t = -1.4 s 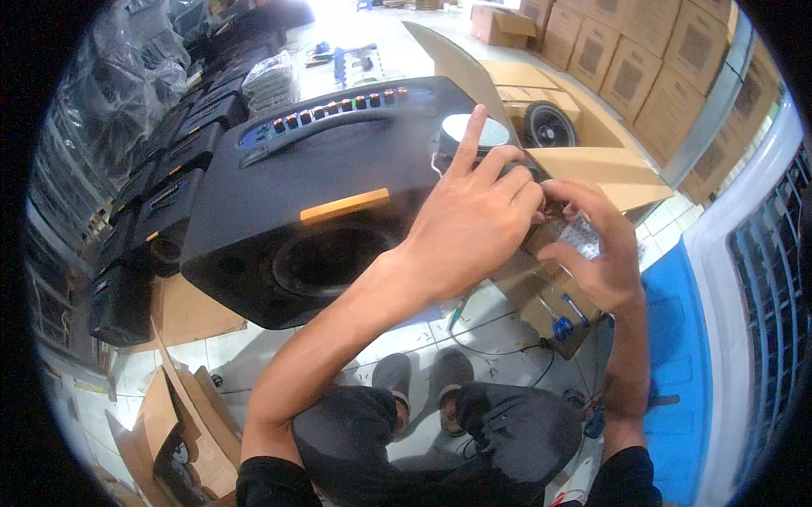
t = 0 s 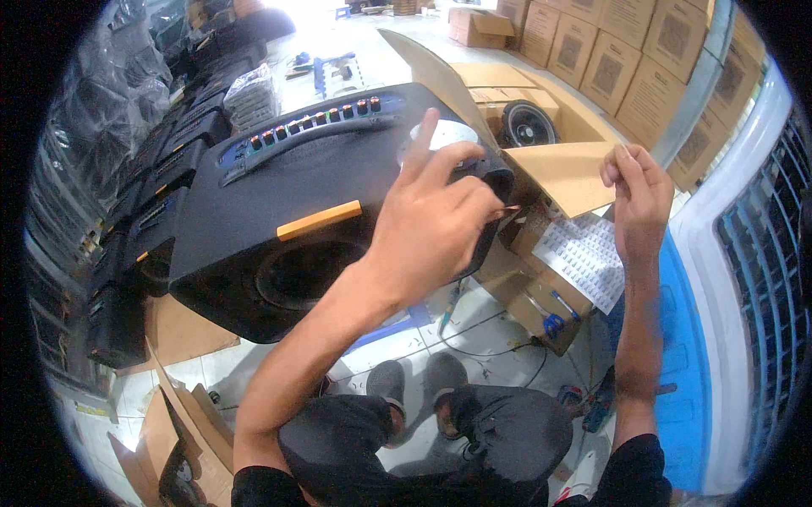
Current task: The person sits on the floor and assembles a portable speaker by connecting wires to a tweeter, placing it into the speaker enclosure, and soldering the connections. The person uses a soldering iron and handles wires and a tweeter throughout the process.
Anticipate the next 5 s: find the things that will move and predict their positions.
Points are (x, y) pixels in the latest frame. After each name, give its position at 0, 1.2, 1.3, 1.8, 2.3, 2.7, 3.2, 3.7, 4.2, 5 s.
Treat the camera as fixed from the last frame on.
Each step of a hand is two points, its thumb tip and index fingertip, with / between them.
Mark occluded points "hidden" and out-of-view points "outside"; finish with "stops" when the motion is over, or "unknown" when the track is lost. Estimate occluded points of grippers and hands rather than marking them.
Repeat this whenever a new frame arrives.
round tweeter with silver magnet: (447, 139) (447, 139) (447, 139) (447, 139) (448, 144) (453, 144) (462, 145) (463, 144) (467, 143) (474, 143)
short dark lead wire: (510, 209) (521, 214) (519, 205) (517, 159) (485, 147) (485, 146) (489, 147) (489, 145) (494, 156) (494, 150)
left hand: (485, 210)/(488, 209) (496, 215)/(504, 204) (499, 212)/(506, 191) (472, 165)/(415, 119) (456, 160)/(426, 121) (473, 163)/(432, 116) (487, 172)/(443, 126) (486, 171)/(441, 118) (487, 175)/(438, 126) (488, 177)/(447, 129)
right hand: (620, 141)/(601, 154) (531, 215)/(533, 206) (532, 203)/(535, 196) (528, 161)/(526, 151) (493, 146)/(489, 141) (490, 148)/(482, 144) (490, 147)/(487, 151) (489, 147)/(488, 153) (499, 154)/(499, 149) (517, 167)/(501, 145)

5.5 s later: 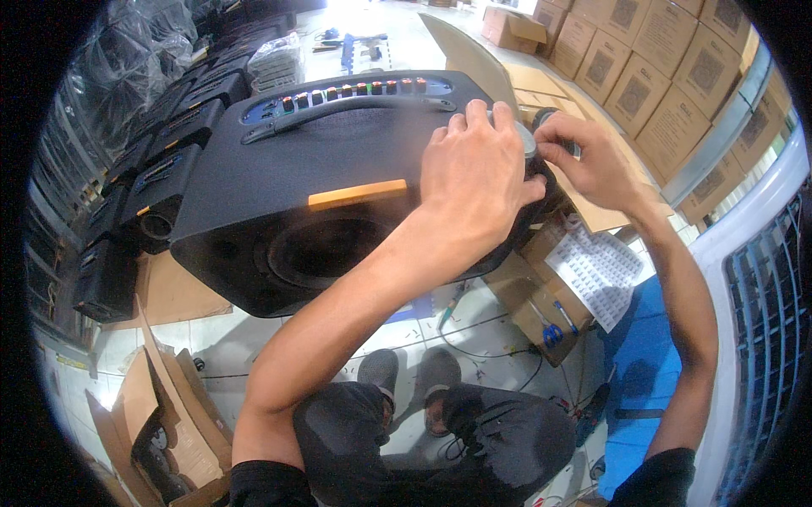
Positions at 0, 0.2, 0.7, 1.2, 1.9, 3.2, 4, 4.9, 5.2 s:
right hand: (541, 152)/(540, 145) (537, 150)/(530, 148) (536, 147)/(553, 153) (529, 145)/(543, 147) (551, 134)/(548, 135) (544, 156)/(542, 156) (539, 152)/(550, 170) (537, 152)/(543, 157) (533, 156)/(537, 159)

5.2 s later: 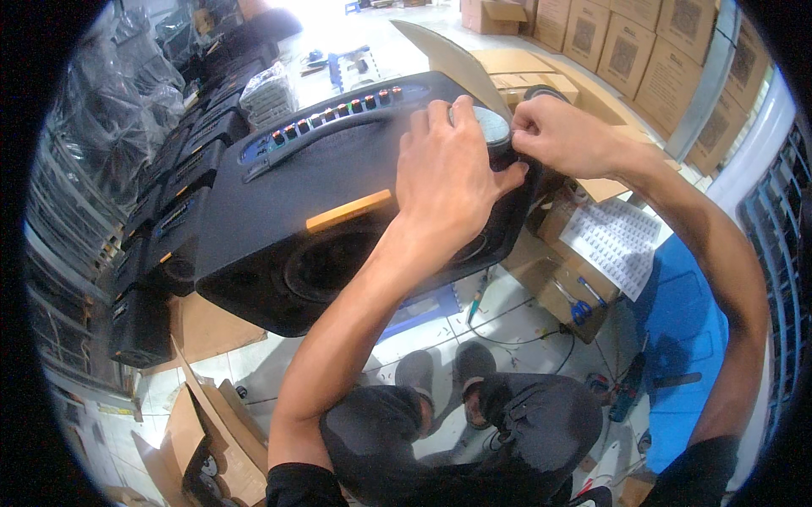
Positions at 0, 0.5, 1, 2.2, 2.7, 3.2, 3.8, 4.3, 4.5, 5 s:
round tweeter with silver magnet: (490, 132) (481, 131) (473, 134) stops
teal and grey soldering iron: (476, 302) (476, 302) (476, 302) (476, 302) (476, 302) (485, 295) (525, 318) (601, 318) (636, 296) (630, 184)
length of solder wire: hidden hidden hidden (351, 381) (351, 381) (348, 381) (322, 369) (278, 344) (246, 323) (453, 48)
left hand: (508, 173)/(463, 107) (514, 166)/(458, 95) (338, 166)/(355, 138) (327, 394)/(359, 400) (392, 404)/(410, 394) (359, 391)/(352, 387) (346, 389)/(340, 390) (271, 409)/(272, 406) (215, 391)/(217, 374) (430, 25)/(425, 32)
right hand: (515, 139)/(522, 141) (541, 118)/(547, 140) (565, 337)/(556, 341) (513, 368)/(513, 370) (498, 306)/(485, 294) (499, 301)/(488, 293) (535, 321)/(535, 306) (610, 326)/(609, 320) (643, 330)/(643, 322) (666, 221)/(648, 199)

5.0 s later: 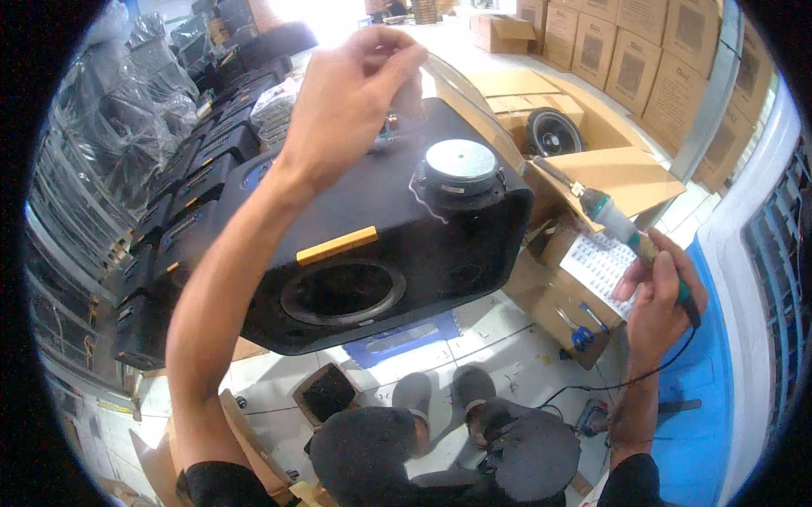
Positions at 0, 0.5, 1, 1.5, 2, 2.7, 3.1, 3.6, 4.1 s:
teal and grey soldering iron: (618, 224) (584, 212) (582, 211) (586, 208) (582, 225) (575, 223) (584, 216) stops
length of solder wire: (444, 79) (470, 95) (478, 100) (478, 100) (474, 102) (479, 105) (480, 108) (483, 111) (484, 116)
left hand: (418, 57)/(416, 63) (446, 60)/(444, 69) (458, 70)/(456, 82) (460, 67)/(456, 81) (459, 69)/(455, 70) (463, 72)/(461, 70) (465, 76)/(462, 76) (467, 79)/(462, 79) (468, 82)/(462, 82)
right hand: (662, 255)/(645, 231) (643, 238)/(631, 215) (647, 233)/(631, 210) (651, 223)/(635, 209) (637, 248)/(610, 234) (634, 248)/(603, 234) (636, 227)/(606, 218) stops

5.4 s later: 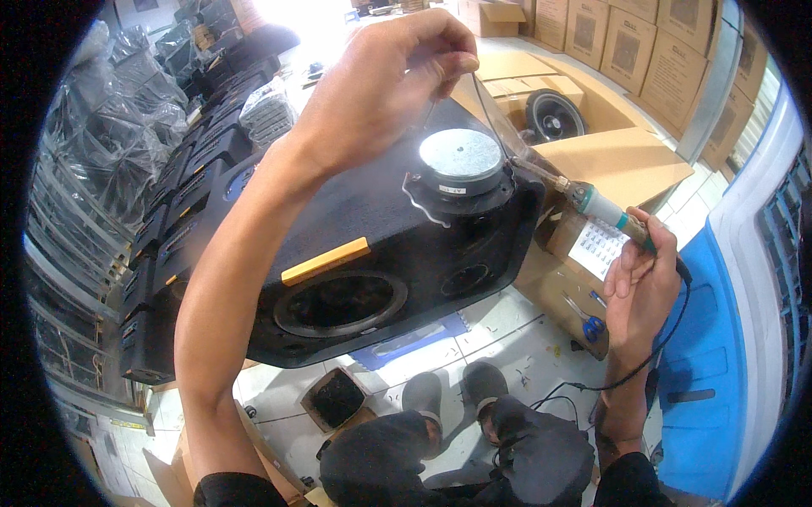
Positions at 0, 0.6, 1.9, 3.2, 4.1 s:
teal and grey soldering iron: (606, 212) (607, 217) (607, 215) (639, 186) (552, 199)
length of solder wire: (481, 100) (485, 103) (473, 87) (342, 115) (353, 129)
left hand: (462, 64)/(453, 65) (466, 67)/(457, 68) (446, 48)/(442, 49) (302, 90)/(305, 102) (315, 111)/(328, 127)
right hand: (659, 218)/(625, 209) (661, 225)/(624, 213) (662, 224)/(626, 213) (719, 200)/(665, 182) (640, 225)/(610, 196)

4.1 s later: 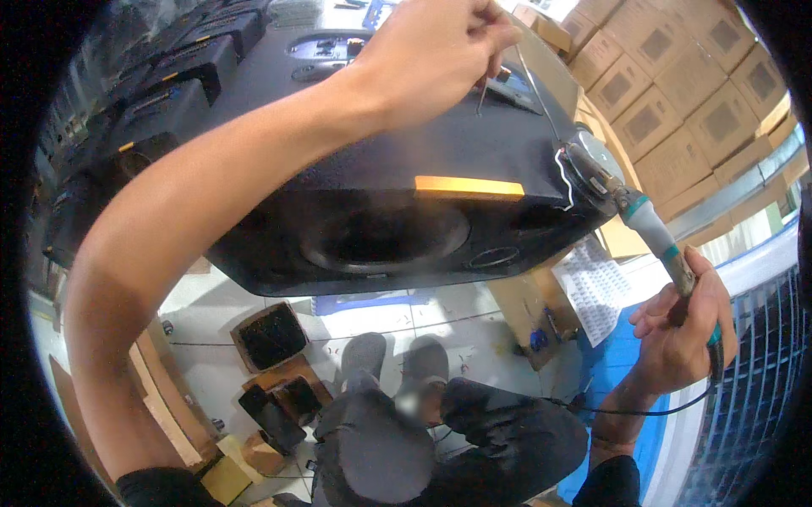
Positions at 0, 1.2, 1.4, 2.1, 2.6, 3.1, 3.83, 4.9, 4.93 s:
teal and grey soldering iron: (652, 231) (656, 214) (653, 213) (652, 216) (652, 219) (650, 224) (647, 225) stops
length of solder wire: (532, 79) (534, 84) (537, 83) (535, 84) (538, 89) (540, 88) (540, 91) (547, 102) (548, 103)
left hand: (513, 37)/(499, 57) (532, 35)/(513, 64) (526, 34)/(508, 65) (533, 37)/(514, 63) (537, 42)/(519, 68) (534, 39)/(515, 68) (537, 42)/(515, 69) (540, 51)/(522, 78) (540, 52)/(521, 78)
right hand: (711, 274)/(681, 247) (718, 247)/(687, 228) (717, 247)/(687, 228) (718, 249)/(685, 230) (718, 253)/(682, 234) (715, 265)/(681, 241) (711, 271)/(679, 246) stops

